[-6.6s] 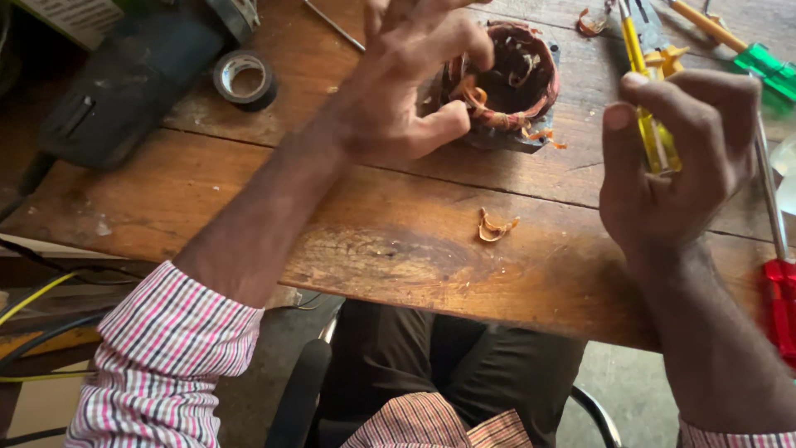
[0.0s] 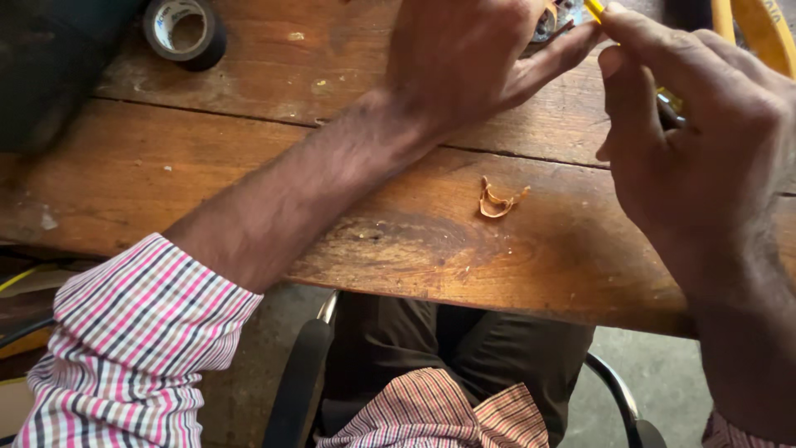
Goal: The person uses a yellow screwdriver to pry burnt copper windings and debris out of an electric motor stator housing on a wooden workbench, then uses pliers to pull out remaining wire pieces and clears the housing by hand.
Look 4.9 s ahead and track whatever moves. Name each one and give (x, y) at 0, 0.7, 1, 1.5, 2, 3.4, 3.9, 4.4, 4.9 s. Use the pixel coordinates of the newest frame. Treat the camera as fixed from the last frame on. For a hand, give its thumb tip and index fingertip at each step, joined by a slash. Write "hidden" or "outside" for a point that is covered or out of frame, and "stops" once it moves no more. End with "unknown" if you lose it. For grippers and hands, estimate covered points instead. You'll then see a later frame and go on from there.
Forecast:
yellow screwdriver: (637, 60) (687, 35) outside (672, 60) (674, 79) (664, 84) (661, 85) (608, 62) (600, 38)
motor stator with copper windings: hidden (556, 6) (543, 9) (531, 13) (528, 5) (540, 21) (538, 20) (539, 11) (543, 6)
right hand: (635, 76)/(622, 32) (677, 32)/(665, 9) (730, 50)/outside (687, 59)/(692, 44) (686, 73)/(690, 68) (678, 103)/(663, 70) (675, 105)/(666, 76) (605, 89)/(614, 66) (599, 88)/(612, 46)

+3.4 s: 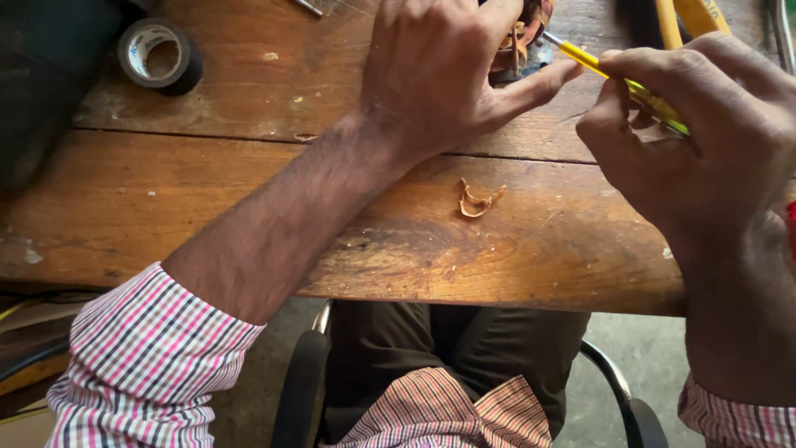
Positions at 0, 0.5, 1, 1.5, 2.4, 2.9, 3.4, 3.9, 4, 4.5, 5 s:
yellow screwdriver: (619, 80) (617, 80) (565, 63) (556, 41) (555, 33) (569, 54) (553, 61) (552, 60) (546, 49) (552, 37) (554, 29)
motor stator with copper windings: (500, 27) (498, 26) (499, 17) (502, 12) (502, 6) (502, 3) (492, 13) (491, 13) (493, 14) (501, 12) (507, 13)
left hand: (566, 75)/(517, 23) (568, 79)/(515, 16) (574, 74)/(508, 5) (575, 59)/(509, 0) (565, 49)/outside (567, 41)/(495, 7) (544, 64)/(485, 16) (546, 65)/(483, 21) (548, 69)/(484, 21) (577, 62)/(509, 14) (574, 43)/(506, 14)
right hand: (634, 96)/(617, 67) (632, 98)/(620, 72) (566, 88)/(571, 66) (560, 87)/(567, 47) (561, 79)/(569, 39) (571, 69)/(572, 29) (565, 87)/(561, 54) (565, 84)/(562, 50) (565, 82)/(558, 48) (561, 78)/(567, 38) (558, 74)/(562, 41)

